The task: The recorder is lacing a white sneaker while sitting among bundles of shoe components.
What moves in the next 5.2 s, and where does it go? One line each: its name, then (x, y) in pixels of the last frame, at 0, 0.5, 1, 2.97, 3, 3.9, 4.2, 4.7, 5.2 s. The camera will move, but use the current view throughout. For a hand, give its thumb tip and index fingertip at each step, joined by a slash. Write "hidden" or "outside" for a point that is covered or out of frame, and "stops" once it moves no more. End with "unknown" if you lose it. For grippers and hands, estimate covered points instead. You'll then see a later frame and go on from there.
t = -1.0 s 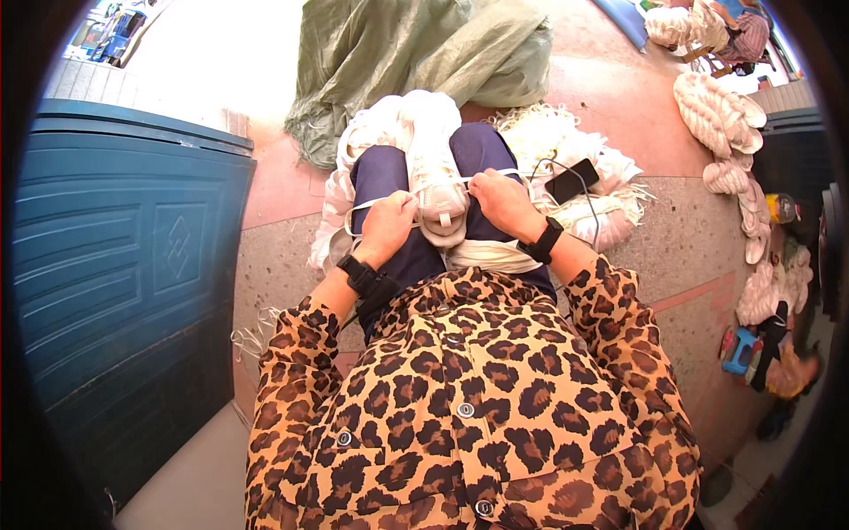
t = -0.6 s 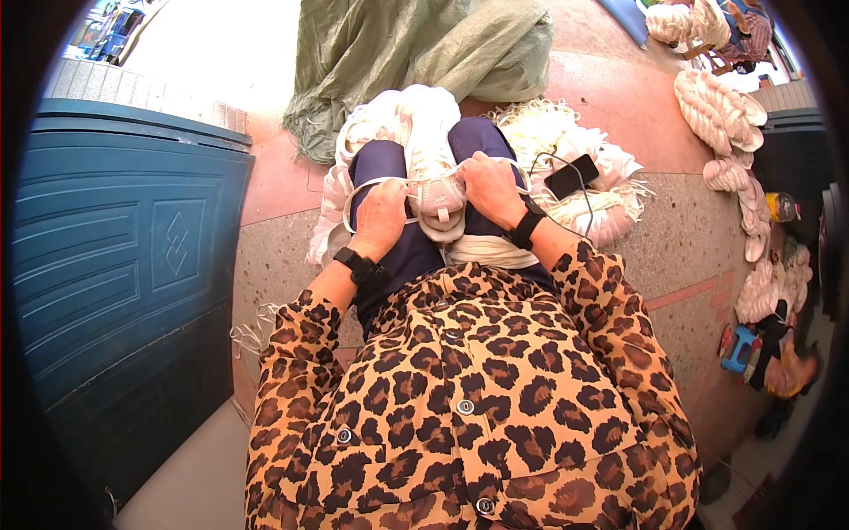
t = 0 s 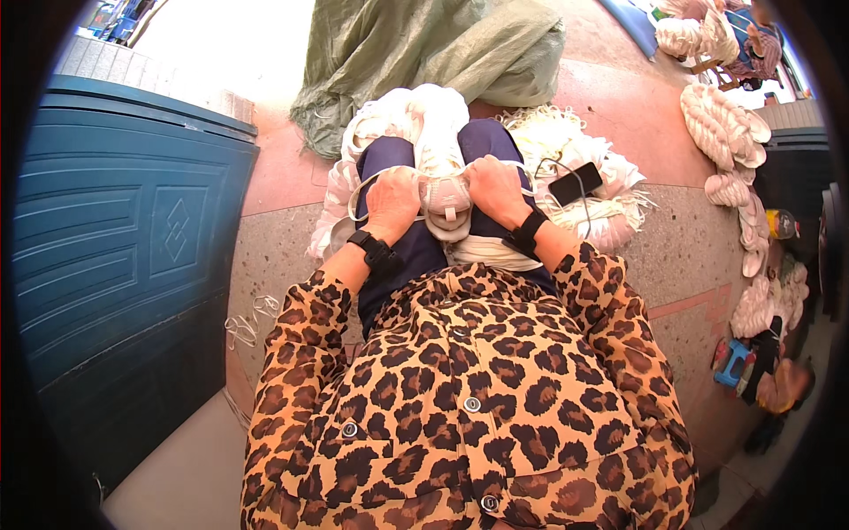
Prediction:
white shoelace: (448, 176) (451, 175) (455, 174) (465, 172) (464, 173) (485, 158) (508, 133) (516, 94) (471, 161)
left hand: (417, 176)/(413, 180) (425, 184)/(414, 181) (428, 180)/(420, 179) (408, 179)/(411, 175) (408, 179)/(411, 175) (400, 171)/(397, 171) (421, 185)/(406, 177) (368, 116)/(378, 131) (389, 174)/(394, 177)
right hand: (472, 174)/(472, 178) (469, 178)/(473, 180) (479, 171)/(482, 168) (455, 189)/(450, 198) (451, 192)/(444, 199) (547, 155)/(539, 158) (619, 127)/(608, 123) (578, 43)/(564, 42) (482, 189)/(487, 193)

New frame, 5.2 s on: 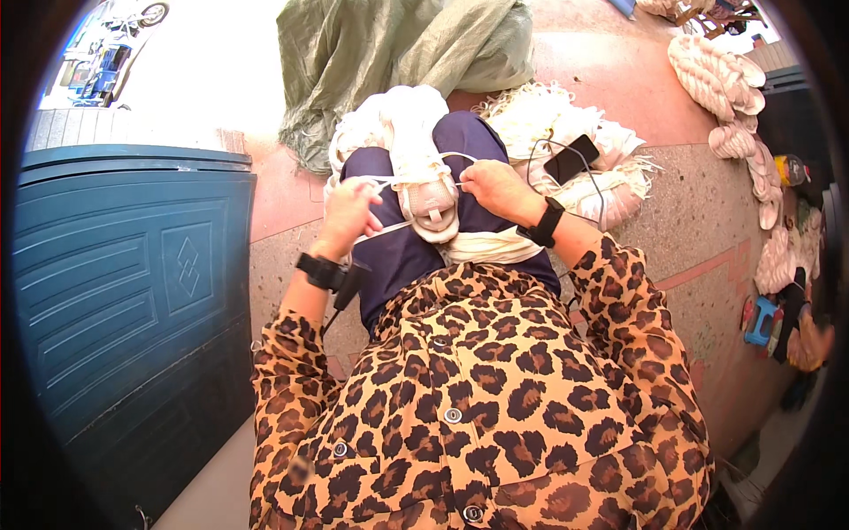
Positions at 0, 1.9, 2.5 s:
white shoelace: (448, 159) (443, 159) (422, 172)
left hand: (368, 187)/(375, 188) (404, 203)/(399, 202) (414, 174)/(410, 176)
right hand: (465, 185)/(471, 188) (456, 188)/(453, 179) (436, 169)/(443, 171)

